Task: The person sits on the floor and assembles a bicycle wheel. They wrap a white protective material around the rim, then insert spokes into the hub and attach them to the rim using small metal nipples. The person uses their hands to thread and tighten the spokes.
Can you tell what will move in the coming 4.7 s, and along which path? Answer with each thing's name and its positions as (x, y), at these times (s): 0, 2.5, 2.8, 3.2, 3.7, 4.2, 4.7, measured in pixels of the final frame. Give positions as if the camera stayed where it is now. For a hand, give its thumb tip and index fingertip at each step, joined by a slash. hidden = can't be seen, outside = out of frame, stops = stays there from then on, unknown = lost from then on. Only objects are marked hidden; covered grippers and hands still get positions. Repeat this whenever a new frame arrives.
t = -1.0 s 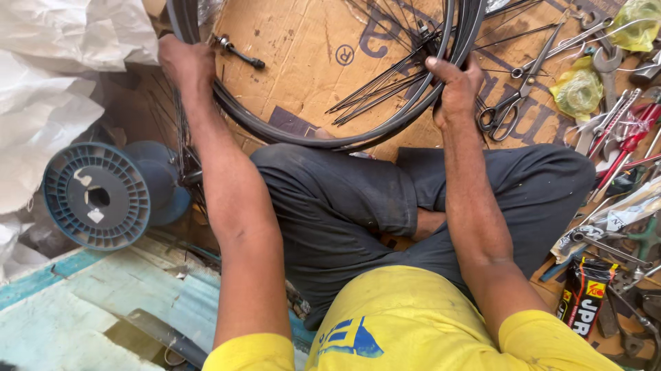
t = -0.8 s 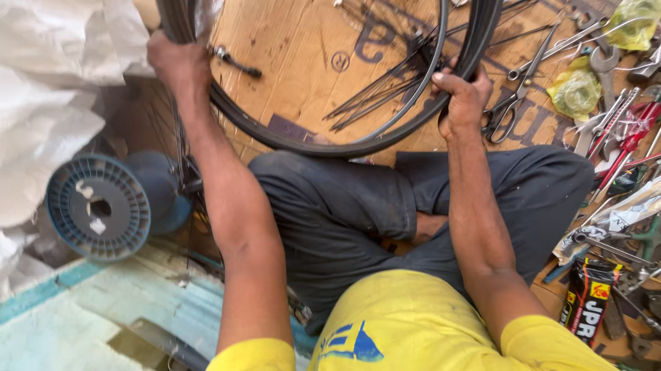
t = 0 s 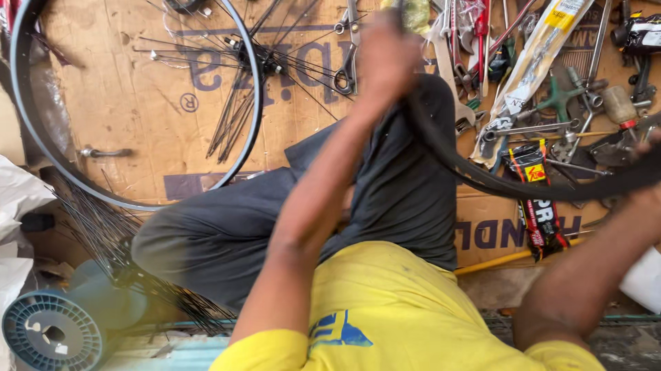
bunch of black wheel rims: (547, 93) (558, 129) stops
large black-handled scissors: (350, 52) (350, 52) (350, 52) (394, 47) (389, 23) outside outside
large flat steel wrench: (443, 49) (443, 49) (438, 63) (449, 58) (463, 52) stops
left hand: (406, 34)/(399, 18) (330, 107)/(327, 104) (329, 109)/(327, 106) (331, 111)/(327, 109) (309, 82)/(308, 71) outside (246, 26)/outside

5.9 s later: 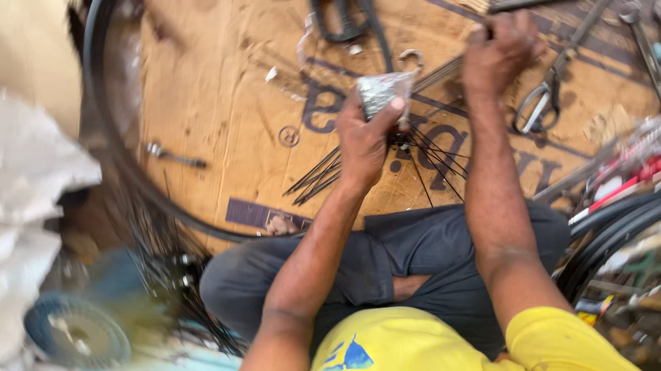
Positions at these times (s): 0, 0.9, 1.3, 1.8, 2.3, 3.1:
large black-handled scissors: (553, 77) (521, 95) (505, 100) (531, 83) (440, 145) (376, 139)
small clear plastic bag for spoke nipples: (384, 97) (387, 107) (412, 110) (403, 111) (340, 105) (344, 119)
left hand: (405, 106)/(400, 93) (382, 116)/(378, 82) (426, 124)/(416, 104) (421, 137)/(409, 90) (360, 114)/(344, 94) (362, 139)/(356, 129)
right hand: (482, 42)/(489, 33) (545, 87)/(555, 80) (516, 101)/(531, 91) (553, 88)/(532, 81) (419, 179)/(437, 99) (382, 206)/(383, 124)

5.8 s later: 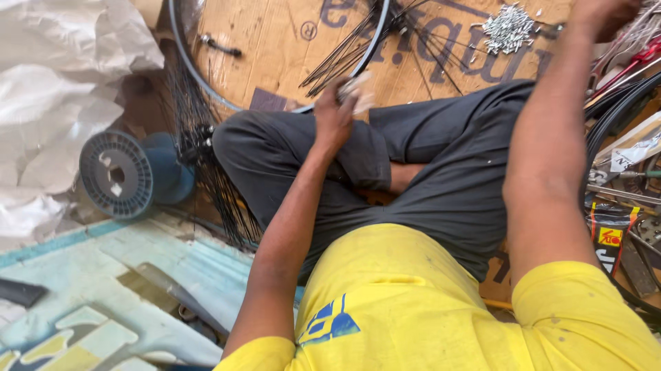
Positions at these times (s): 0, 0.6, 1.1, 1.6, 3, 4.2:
single gray-black wheel rim: (279, 26) (279, 26) (274, 25) (299, 32) (311, 20) (335, 14)
black wheel hub with spokes: (393, 15) (393, 15) (393, 15) (393, 15) (359, 9) (318, 14)
small clear plastic bag for spoke nipples: (357, 93) (369, 116) (363, 113) stops
left hand: (357, 89)/(351, 76) (377, 116)/(363, 100) (347, 89)/(334, 79) (356, 59)/(345, 51) (309, 41)/(310, 40) outside

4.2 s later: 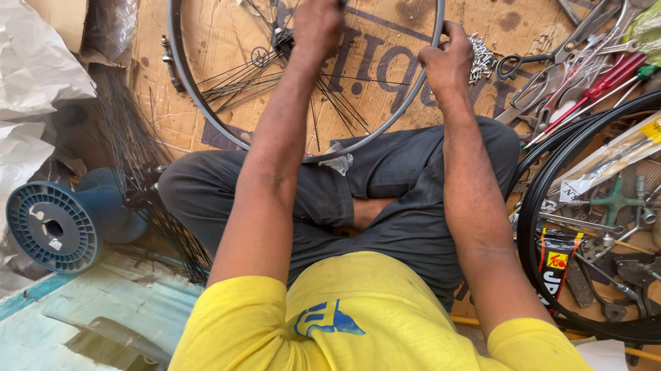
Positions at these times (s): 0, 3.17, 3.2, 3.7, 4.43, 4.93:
single gray-black wheel rim: (306, 46) (269, 52) stops
black wheel hub with spokes: (287, 43) (312, 44) (311, 42) (320, 40) (317, 56) (293, 60)
right hand: (425, 56)/(440, 25) (327, 112)/(313, 101) (328, 110)/(310, 100) (334, 100)/(324, 93) (335, 126)/(304, 114) (292, 66)/(299, 43)

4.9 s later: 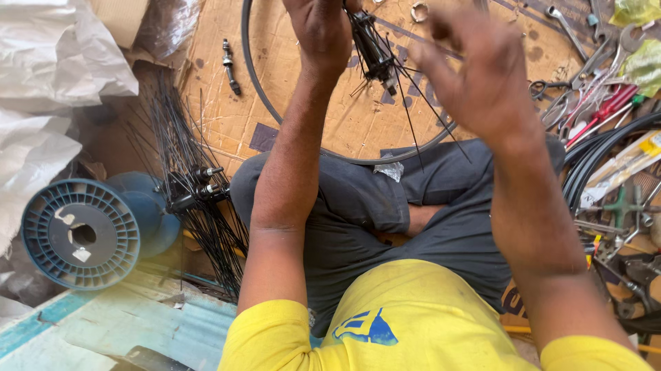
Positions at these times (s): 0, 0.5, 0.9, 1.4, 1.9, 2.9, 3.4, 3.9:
black wheel hub with spokes: (386, 60) (370, 61) (374, 61) (367, 59) (403, 93) (373, 80) (387, 66) (374, 61)
right hand: (408, 60)/(416, 40) (430, 136)/(409, 127) (383, 172)/(374, 157) (383, 149)/(379, 141) unknown

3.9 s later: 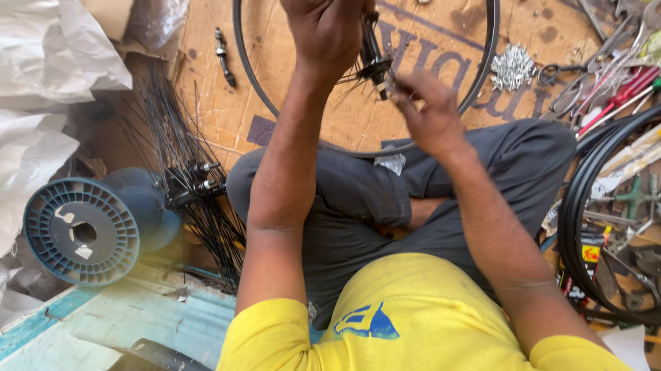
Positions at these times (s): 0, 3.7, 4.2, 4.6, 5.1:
black wheel hub with spokes: (373, 54) hidden (391, 58) (359, 63) (330, 68)

